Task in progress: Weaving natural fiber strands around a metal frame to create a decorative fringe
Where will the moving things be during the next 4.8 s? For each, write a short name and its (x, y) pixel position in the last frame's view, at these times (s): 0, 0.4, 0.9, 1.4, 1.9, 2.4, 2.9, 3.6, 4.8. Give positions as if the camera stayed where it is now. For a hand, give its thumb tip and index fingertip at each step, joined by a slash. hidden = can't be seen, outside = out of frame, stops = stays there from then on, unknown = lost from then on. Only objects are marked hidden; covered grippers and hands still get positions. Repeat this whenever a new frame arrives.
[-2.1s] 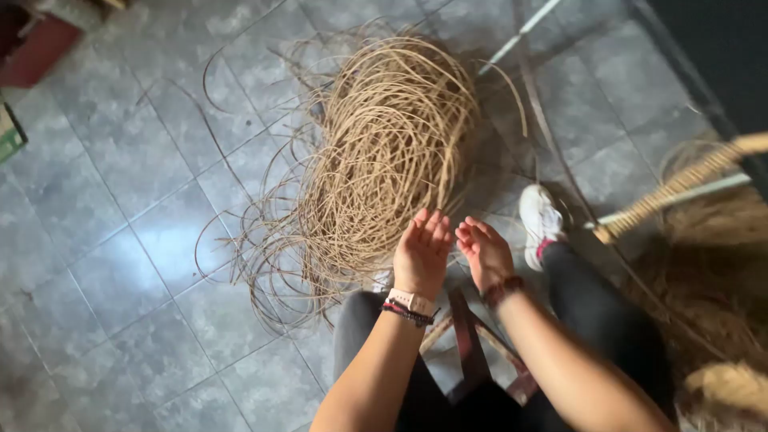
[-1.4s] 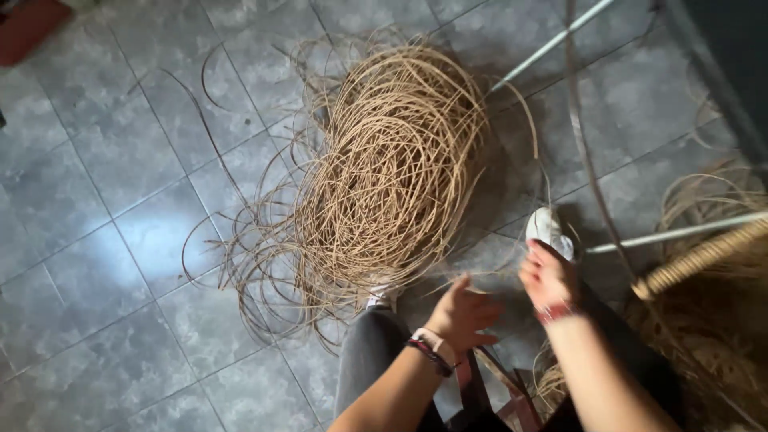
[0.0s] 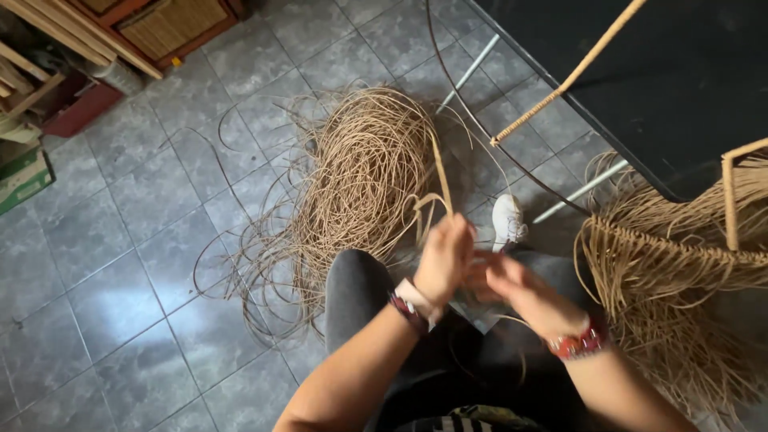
long tan fiber strand: (446, 206) (486, 244) (481, 268) (474, 224) (502, 260) (510, 225) (549, 262) (538, 266) (546, 317)
left hand: (466, 219)/(479, 240) (469, 253)/(491, 228) (504, 303)/(505, 296) (456, 199)/(468, 221) (484, 200)/(509, 200) (517, 249)/(538, 221) (539, 289)/(538, 288) (559, 219)/(579, 243) (573, 331)/(561, 304)
right hand: (476, 267)/(461, 250) (492, 269)/(485, 285) (476, 198)/(456, 208) (481, 265)/(483, 274) (526, 245)/(502, 253) (512, 275)/(503, 292) (552, 239)/(533, 258) (509, 294)/(496, 300) (573, 323)/(583, 341)

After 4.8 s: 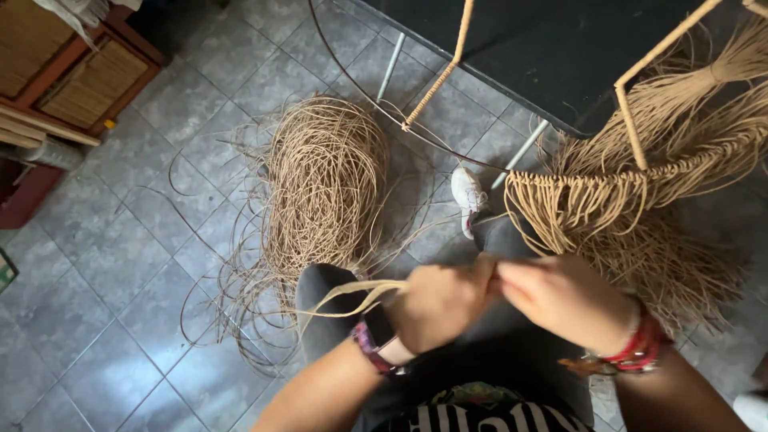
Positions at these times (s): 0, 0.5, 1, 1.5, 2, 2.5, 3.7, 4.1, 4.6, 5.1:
long tan fiber strand: (480, 282) (477, 275) (476, 269) (463, 230) (446, 231) (455, 220) (432, 188) (492, 184) (480, 186) (478, 200)
left hand: (504, 289)/(489, 266) (492, 286)/(464, 275) (488, 283)/(476, 242) (393, 227)/(391, 232) (378, 215)/(382, 224) (392, 217)/(394, 225) (477, 236)/(465, 237) (500, 167)/(493, 169) (489, 217)/(478, 215) (490, 223)/(485, 227)
right hand: (505, 280)/(517, 295) (487, 276)/(503, 283) (488, 267)/(473, 264) (527, 246)/(533, 249) (513, 263)/(520, 251) (521, 236)/(525, 233) (483, 218)/(473, 209) (499, 200)/(512, 187) (490, 201)/(485, 208) (488, 198)/(485, 203)

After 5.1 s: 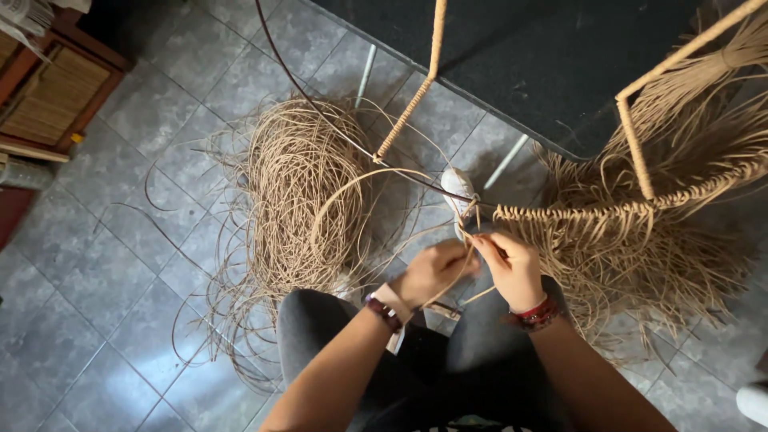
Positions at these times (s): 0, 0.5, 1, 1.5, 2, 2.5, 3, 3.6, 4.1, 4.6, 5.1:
long tan fiber strand: (466, 234) (467, 236) (470, 235) (468, 234) (478, 238) (481, 232) (473, 235) (481, 232) (476, 239) (475, 239) (481, 244)
left hand: (480, 259)/(475, 261) (470, 323)/(483, 343) (483, 320)/(473, 327) (482, 318)/(462, 324) (478, 283)/(462, 286) (481, 216)/(468, 208) (478, 162)/(466, 168) (473, 146)/(462, 161) (472, 262)/(482, 261) (470, 258)/(475, 274) (484, 288)/(497, 279)
right hand: (477, 236)/(473, 241) (480, 234)/(475, 241) (478, 233)/(473, 239) (480, 235)/(471, 234) (500, 237)/(493, 235) (496, 244)/(489, 238) (491, 257)/(486, 255) (491, 265)/(489, 270) (470, 278)/(462, 264) (477, 215)/(482, 191) (489, 209)/(495, 198)

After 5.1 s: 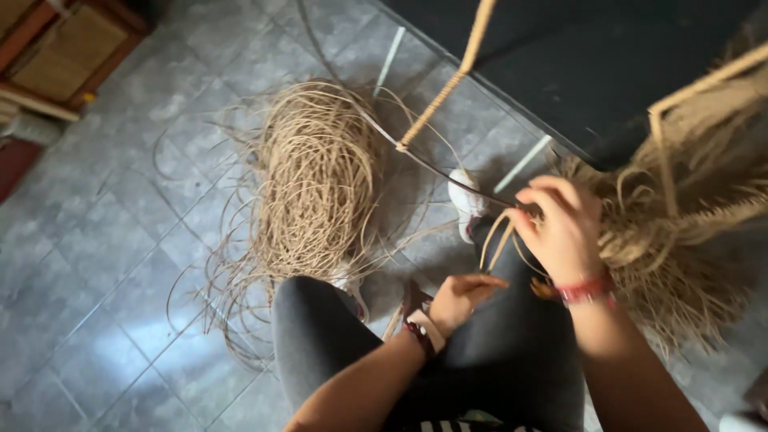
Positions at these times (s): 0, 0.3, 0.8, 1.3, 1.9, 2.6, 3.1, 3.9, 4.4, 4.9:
long tan fiber strand: (494, 244) (492, 241) (487, 232) (512, 204) stops
long tan fiber strand: hidden hidden hidden hidden (354, 202) (327, 174) (293, 216) (334, 263) (341, 270) (380, 316)
left hand: (494, 287)/(508, 280) (462, 297)/(464, 279) (471, 291)/(472, 282) (376, 241)/(385, 240) (302, 207)/(307, 198) (318, 203)/(355, 204) (274, 212)/(282, 207) (260, 232)/(279, 216) (369, 306)/(379, 322) (312, 241)/(337, 232)
right hand: (512, 208)/(520, 197) (468, 290)/(474, 276) (479, 302)/(478, 279) (395, 244)/(384, 228) (352, 199)/(355, 193) (337, 181)/(337, 175) (386, 267)/(382, 262) (379, 297)/(379, 296) (329, 250)/(323, 273) (388, 260)/(383, 276)

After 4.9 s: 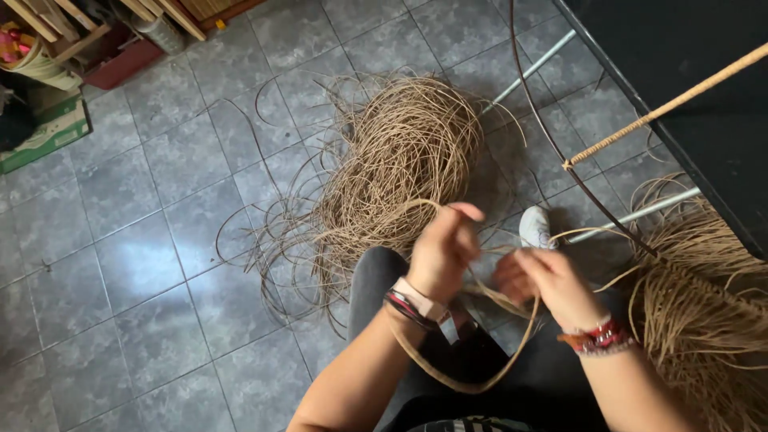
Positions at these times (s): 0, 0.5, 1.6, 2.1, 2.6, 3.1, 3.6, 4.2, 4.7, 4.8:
long tan fiber strand: (492, 298) (534, 272) (521, 305) (503, 261) (530, 258) (580, 304) (551, 299) (582, 349) (603, 312) (595, 300)
left hand: (455, 210)/(481, 210) (509, 286)/(494, 291) (459, 205)/(480, 207) (486, 241)/(490, 222) (545, 279)/(548, 250) (549, 330)/(545, 336) (566, 257)/(595, 294) (608, 276)/(630, 286) (615, 265)/(627, 285) (549, 224)/(579, 230)
right hand: (514, 251)/(500, 264) (541, 186)/(537, 214) (552, 275)/(535, 279) (532, 259)/(510, 270) (543, 276)/(522, 281) (616, 240)/(581, 236) (617, 288)/(588, 281) (605, 324)/(571, 323) (622, 347)/(584, 351) (640, 357)/(616, 368)

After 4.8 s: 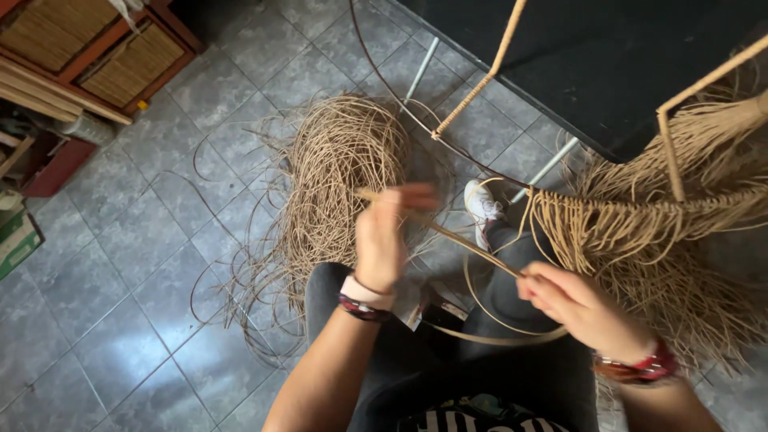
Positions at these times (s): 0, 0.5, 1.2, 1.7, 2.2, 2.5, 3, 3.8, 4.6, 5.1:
long tan fiber strand: (468, 246) (504, 287) (485, 260) (477, 253) (488, 258) (481, 254) (475, 232) (480, 192) (506, 202) (503, 207)
left hand: (387, 193)/(431, 191) (429, 234)/(420, 283) (381, 267)/(382, 271) (381, 278)/(389, 277) (430, 254)/(434, 257) (417, 243)/(416, 249) (448, 227)/(441, 182) (490, 207)/(478, 206) (519, 197)/(514, 188) (508, 244)/(502, 241)
right hand: (530, 283)/(519, 301) (552, 301)/(547, 306) (581, 294)/(583, 300) (546, 275)/(551, 285) (554, 272)/(548, 284) (551, 279)/(550, 284) (537, 232)/(527, 222) (501, 202)/(513, 167) (524, 215)/(530, 203) (512, 226)/(506, 225)

